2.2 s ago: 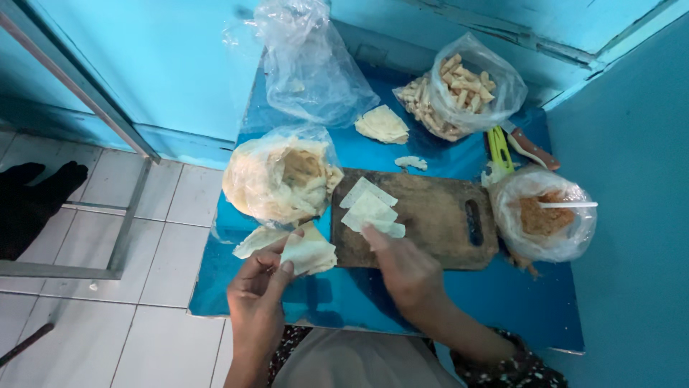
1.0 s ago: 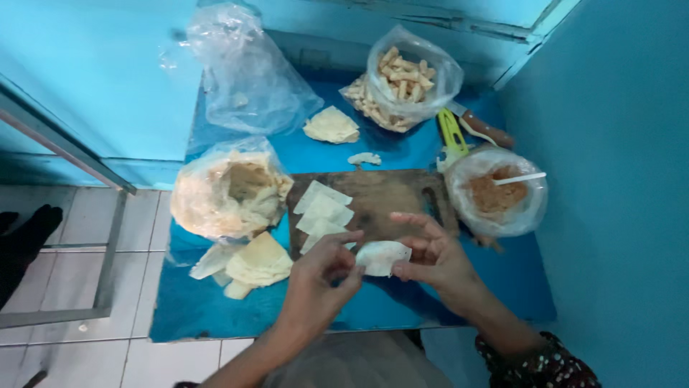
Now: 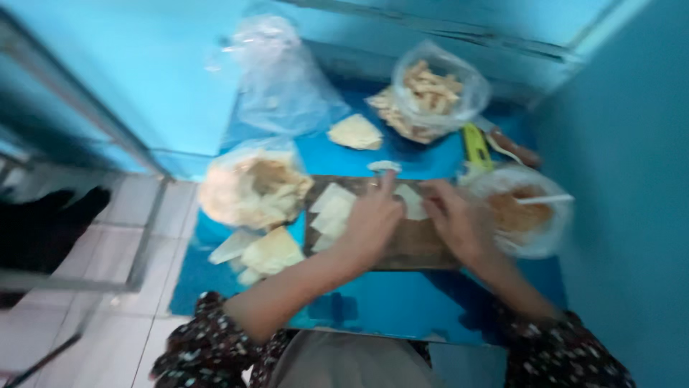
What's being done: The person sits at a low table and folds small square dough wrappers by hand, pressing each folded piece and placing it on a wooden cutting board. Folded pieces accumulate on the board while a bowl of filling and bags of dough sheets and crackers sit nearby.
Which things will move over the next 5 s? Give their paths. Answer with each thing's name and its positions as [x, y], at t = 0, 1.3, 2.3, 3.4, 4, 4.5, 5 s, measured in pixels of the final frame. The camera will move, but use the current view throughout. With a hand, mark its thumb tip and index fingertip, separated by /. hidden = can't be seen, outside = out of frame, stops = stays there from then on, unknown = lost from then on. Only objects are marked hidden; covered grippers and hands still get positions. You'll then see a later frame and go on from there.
stack of dough wrappers: [272, 252] [287, 257] [273, 242] [265, 258] [361, 256] [367, 258] [251, 247]
thin dough wrapper: hidden hidden [316, 213] [411, 213] stops
thin dough wrapper: hidden hidden hidden hidden hidden [397, 250] [408, 266]
left hand: [393, 214]/[395, 209] [271, 258]/[291, 246] [249, 259]/[268, 249] [244, 268]/[246, 251] [343, 259]/[343, 251] [354, 264]/[347, 261] [251, 251]/[234, 234]
right hand: [424, 202]/[426, 187] [264, 236]/[249, 202] [336, 209]/[327, 178] [415, 245]/[402, 227] [418, 227]/[423, 206] [407, 244]/[408, 220] [421, 255]/[421, 222]

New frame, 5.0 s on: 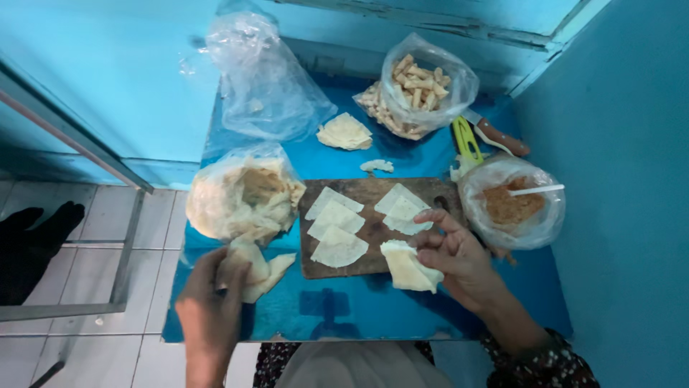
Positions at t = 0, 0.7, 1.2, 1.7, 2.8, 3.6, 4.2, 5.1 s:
thin dough wrapper: [410, 267] [379, 276] [374, 269] [407, 279] [405, 238] stops
thin dough wrapper: hidden hidden hidden [349, 287] [256, 282] stops
left hand: [246, 266]/[227, 249] [365, 283]/[364, 275] [372, 294]/[371, 284] [321, 284]/[325, 283] [379, 272]/[378, 252] [395, 278]/[400, 252] [394, 274]/[390, 243] [191, 255]/[166, 232]
right hand: [422, 256]/[419, 222] [389, 287]/[403, 252] [386, 306]/[399, 260] [434, 275]/[437, 245] [431, 242]/[428, 229] [450, 254]/[444, 229] [429, 245]/[439, 243] [322, 202]/[277, 197]

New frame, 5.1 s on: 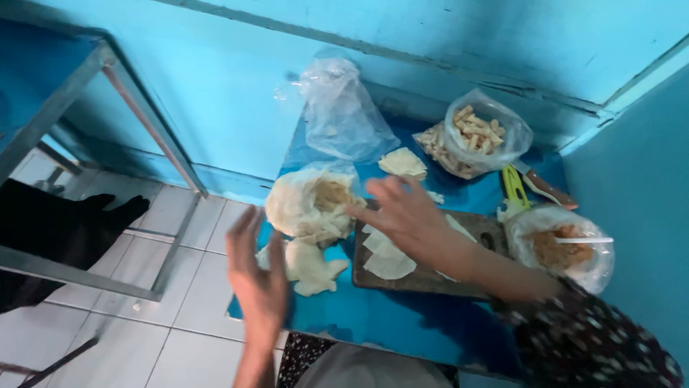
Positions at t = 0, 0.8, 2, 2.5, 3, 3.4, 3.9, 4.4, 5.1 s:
plastic bag of dough sheets: [313, 203] [316, 194] [325, 194] stops
left hand: [275, 239]/[259, 217] [281, 186]/[277, 179] [309, 225]/[304, 216] [356, 290]/[352, 273] [359, 285]/[362, 272] [369, 281]/[370, 268] [390, 266]/[377, 240] [385, 265]/[375, 242] [369, 270]/[374, 240]
right hand: [384, 216]/[348, 205] [356, 198]/[323, 195] [374, 182]/[375, 182] [374, 205]/[366, 201] [390, 221]/[365, 222] [382, 204]/[363, 211] [428, 234]/[401, 223] [408, 220]/[398, 199] [430, 226]/[416, 208]

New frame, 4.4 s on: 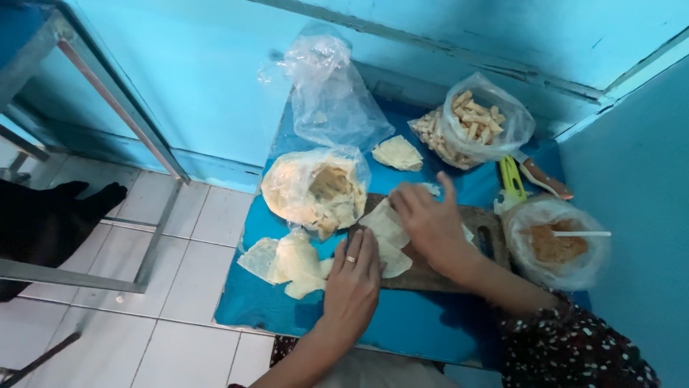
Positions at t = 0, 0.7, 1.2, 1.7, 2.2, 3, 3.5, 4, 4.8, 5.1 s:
left hand: [380, 263]/[370, 238] [363, 268]/[368, 237] [362, 267]/[367, 238] [364, 266]/[367, 251] [429, 271]/[433, 239] [429, 268]/[430, 244] [431, 265]/[431, 241] [441, 272]/[436, 251] [442, 259]/[436, 246] [434, 262]/[450, 233]
right hand: [404, 214]/[394, 193] [427, 221]/[413, 203] [435, 254]/[416, 228] [491, 274]/[470, 249] [482, 263]/[455, 239] [475, 251]/[447, 221] [477, 231]/[456, 204] [427, 208]/[409, 182] [370, 188]/[388, 164] [514, 199]/[524, 156]

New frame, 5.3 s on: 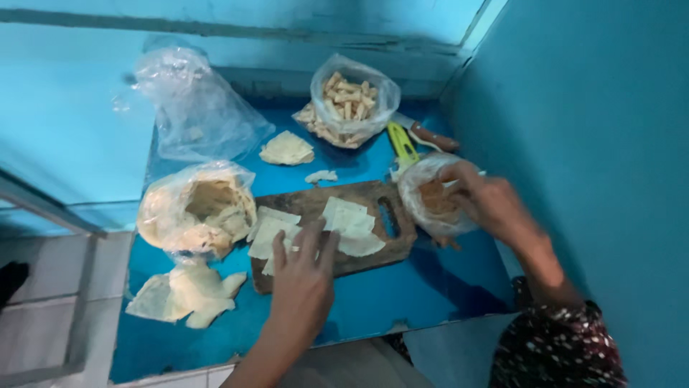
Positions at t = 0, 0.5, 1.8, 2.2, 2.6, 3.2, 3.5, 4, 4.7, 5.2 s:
left hand: [320, 266]/[330, 232] [363, 287]/[363, 261] [335, 259]/[330, 254] [332, 263]/[331, 251] [343, 259]/[340, 255] [345, 262]/[350, 247] [348, 259]/[351, 239] [348, 250]/[349, 228] [347, 252]/[345, 244] [351, 258]/[345, 254]
right hand: [450, 197]/[444, 172] [443, 202]/[434, 179] [369, 256]/[355, 237] [386, 241]/[386, 218] [382, 245]/[384, 215] [380, 248]/[387, 215] [370, 257]/[373, 228] [364, 265]/[359, 227] [368, 248]/[364, 236] [366, 252]/[369, 229]

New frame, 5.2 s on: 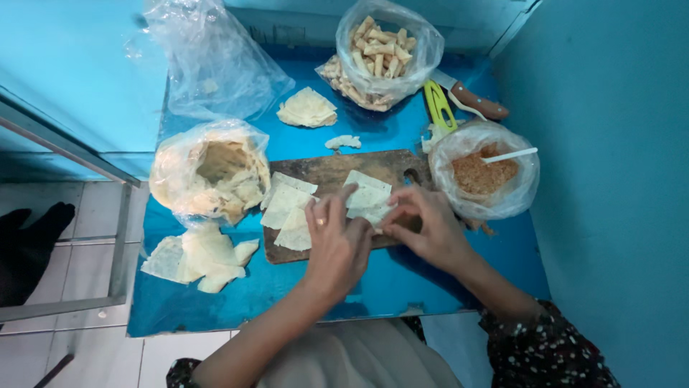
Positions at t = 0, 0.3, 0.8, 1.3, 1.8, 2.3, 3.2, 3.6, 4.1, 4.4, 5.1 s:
thin dough wrapper: [376, 228] [376, 227] [379, 219] [377, 211] [371, 210] [385, 188] hidden hidden hidden [400, 120] [362, 254]
left hand: [369, 235]/[363, 231] [367, 224]/[361, 218] [363, 224]/[362, 219] [363, 221]/[363, 212] [347, 228]/[350, 216] [348, 230]/[347, 221] [350, 237]/[350, 224] [353, 235]/[356, 222] [366, 229]/[356, 225] [349, 222]/[332, 184] [340, 249]/[346, 241]
right hand: [387, 230]/[391, 205] [388, 232]/[392, 211] [386, 226]/[391, 201] [379, 213]/[376, 197] [382, 205]/[381, 192] [393, 188]/[401, 153] [414, 37]/outside [477, 164]/[486, 129] [403, 54]/[408, 13] [410, 135]/[410, 91] [369, 262]/[394, 217]

